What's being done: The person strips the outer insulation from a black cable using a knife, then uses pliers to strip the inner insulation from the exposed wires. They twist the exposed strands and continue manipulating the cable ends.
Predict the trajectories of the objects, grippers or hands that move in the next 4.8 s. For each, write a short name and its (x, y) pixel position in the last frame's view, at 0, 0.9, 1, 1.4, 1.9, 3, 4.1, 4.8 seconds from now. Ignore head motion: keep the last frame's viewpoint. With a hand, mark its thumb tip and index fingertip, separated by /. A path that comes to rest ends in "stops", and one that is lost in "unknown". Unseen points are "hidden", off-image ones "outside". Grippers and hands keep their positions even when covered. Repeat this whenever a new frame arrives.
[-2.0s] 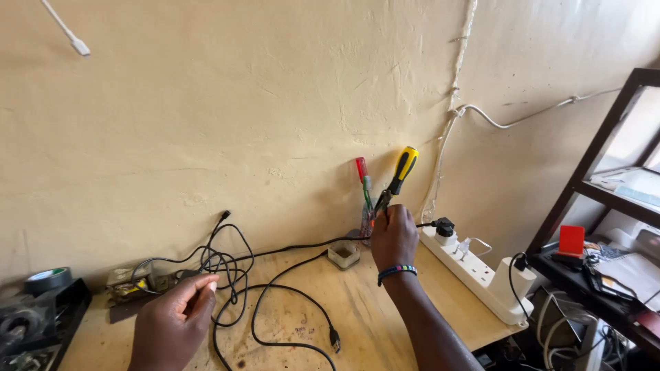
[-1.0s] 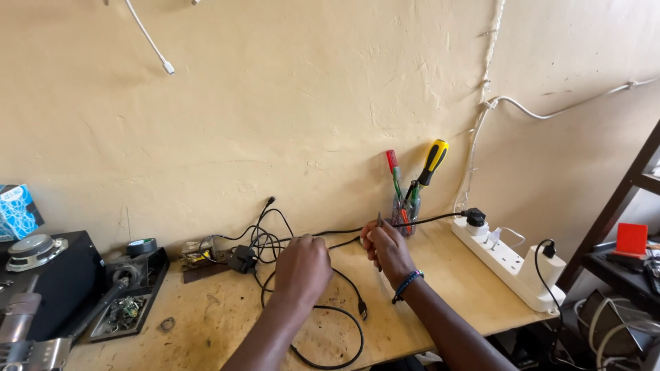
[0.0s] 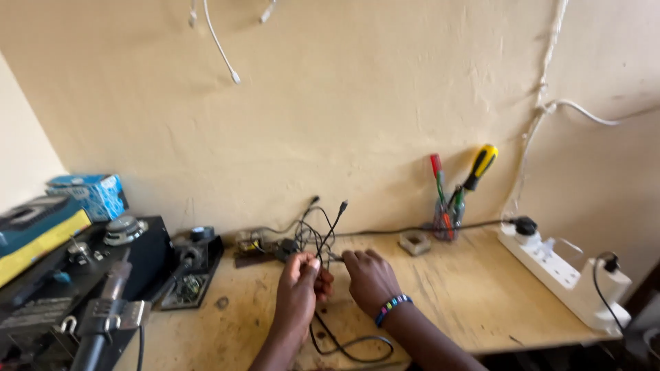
small dark cutting pliers: (338, 259) (334, 264) (333, 264) (333, 264) (334, 263) (336, 260) (343, 271) (374, 241)
left hand: (315, 260)/(321, 262) (323, 268)/(327, 263) (323, 268)/(327, 262) (324, 268)/(328, 262) (325, 267)/(328, 257) (330, 268)/(340, 265) (337, 272)/(340, 262) (299, 260)/(300, 254)
right hand: (363, 274)/(349, 268) (352, 271)/(343, 259) (352, 271)/(344, 261) (354, 272)/(344, 263) (357, 274)/(339, 260) (360, 274)/(344, 261) (351, 276)/(355, 278) (374, 250)/(376, 253)

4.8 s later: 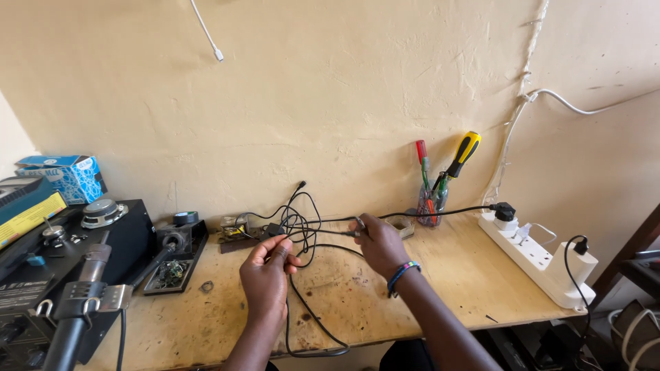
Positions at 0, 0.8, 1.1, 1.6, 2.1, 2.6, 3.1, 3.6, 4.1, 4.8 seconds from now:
small dark cutting pliers: (361, 226) (412, 198) (503, 178) (504, 212) (437, 261) (456, 275) (479, 277) (456, 239) (322, 183) (388, 168)
long black USB cable: (325, 330) (348, 303) (423, 248) (459, 241) (435, 276) (450, 304) (474, 262) stops
short black cable piece with connector: (320, 231) (285, 215) (321, 220) (368, 230) (352, 230) (351, 233) (355, 233) (312, 272) (278, 252) (256, 258)
left hand: (287, 243)/(288, 237) (263, 243)/(261, 239) (300, 248)/(298, 247) (308, 253)/(309, 251) (296, 248)/(296, 250) (295, 249)/(296, 249) (297, 249)/(297, 251) (278, 259)/(281, 267) (263, 259)/(260, 260) (262, 254)/(264, 254)
right hand: (361, 234)/(363, 237) (410, 210)/(416, 217) (470, 184)/(478, 176) (494, 227)/(498, 219) (421, 266)/(433, 255) (467, 287)/(462, 276) (484, 274)/(474, 254) (448, 243)/(460, 242) (305, 183)/(319, 200) (389, 170)/(392, 169)

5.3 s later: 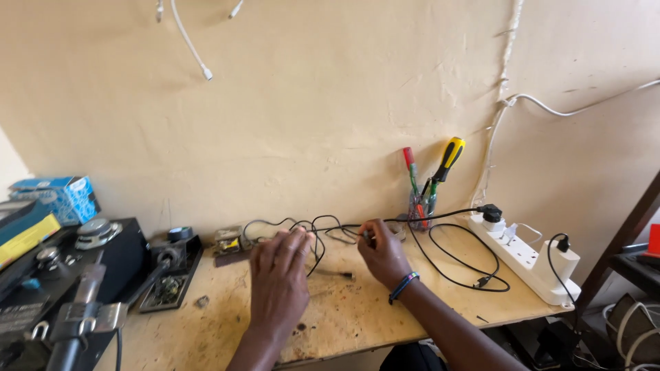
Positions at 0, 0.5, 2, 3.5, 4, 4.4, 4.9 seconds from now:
small dark cutting pliers: (368, 238) (397, 224) (380, 246) (346, 247) stops
black charger with thin cable: (297, 231) (275, 241) (270, 250) stops
left hand: (299, 264)/(307, 232) (278, 275)/(280, 265) (328, 255)/(304, 242) (327, 260)/(328, 248) stops
right hand: (360, 239)/(362, 236) (397, 221)/(394, 216) (368, 219)/(360, 230) (365, 253)/(352, 250) stops

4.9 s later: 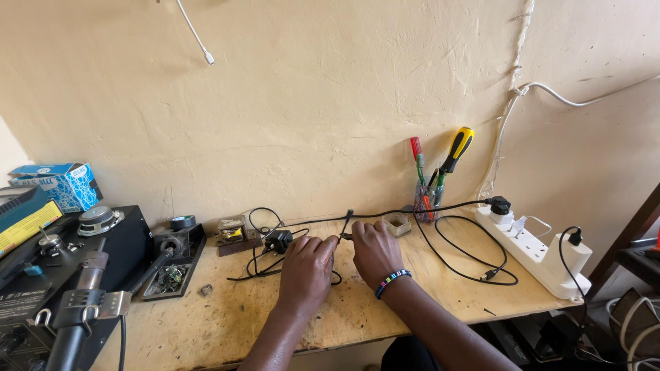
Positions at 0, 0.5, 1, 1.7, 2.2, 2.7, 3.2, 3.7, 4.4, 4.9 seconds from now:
small dark cutting pliers: (349, 237) (347, 236) (348, 237) (343, 241) (345, 240) (346, 240) (346, 239) (350, 238) (348, 252) (347, 259)
right hand: (372, 242)/(361, 242) (353, 231)/(361, 240) (360, 233)/(360, 238) (355, 241)/(354, 245) (358, 243)/(353, 246) (345, 235)/(359, 254) (351, 244)/(360, 257) (349, 241)/(358, 244) (339, 259)/(361, 247) (332, 266)/(347, 251)

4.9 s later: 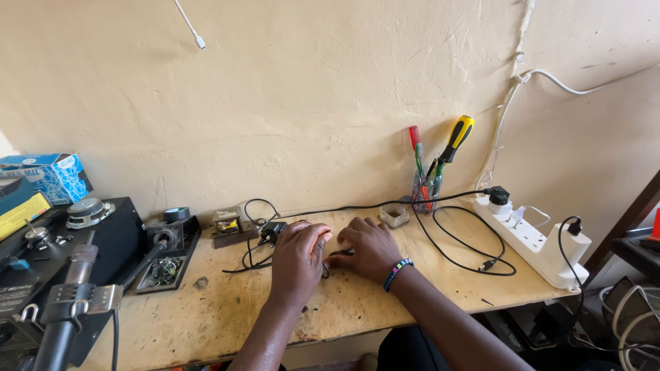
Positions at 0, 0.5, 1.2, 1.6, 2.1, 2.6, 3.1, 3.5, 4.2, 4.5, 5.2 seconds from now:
small dark cutting pliers: (344, 251) (341, 255) (341, 255) (341, 255) (341, 255) (341, 255) (341, 255) (338, 253) (335, 252) (330, 232) (315, 231)
left hand: (329, 234)/(328, 232) (324, 238)/(332, 232) (314, 239)/(323, 233) (289, 248)/(303, 223) (327, 247)/(319, 219) (325, 246)/(326, 238) (331, 251)/(330, 249) (330, 251)/(330, 246) (321, 243)/(318, 243) (321, 242)/(321, 245) (308, 235)/(305, 233)
right hand: (329, 258)/(344, 243) (333, 237)/(332, 234) (330, 251)/(327, 240) (382, 203)/(371, 199) (356, 215)/(344, 219) (338, 232)/(336, 226) (342, 231)/(336, 232) (339, 236)/(335, 241) (342, 252)/(347, 255) (337, 239)/(340, 233) (338, 248)/(319, 238)

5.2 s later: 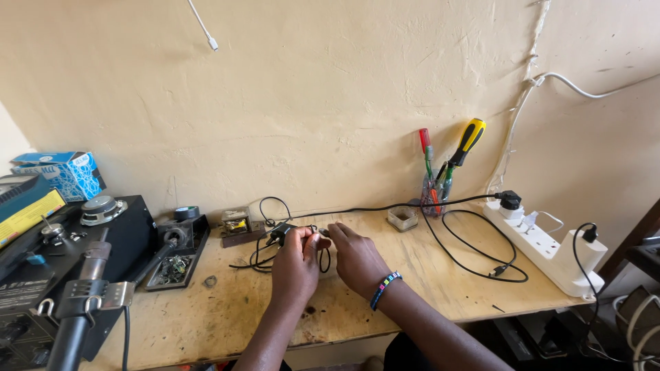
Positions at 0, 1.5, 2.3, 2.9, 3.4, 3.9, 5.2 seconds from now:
right hand: (347, 250)/(328, 240) (333, 243)/(329, 236) (336, 248)/(331, 241) (333, 248)/(333, 247) (341, 248)/(335, 239) (340, 248)/(334, 243) (339, 253)/(336, 247)

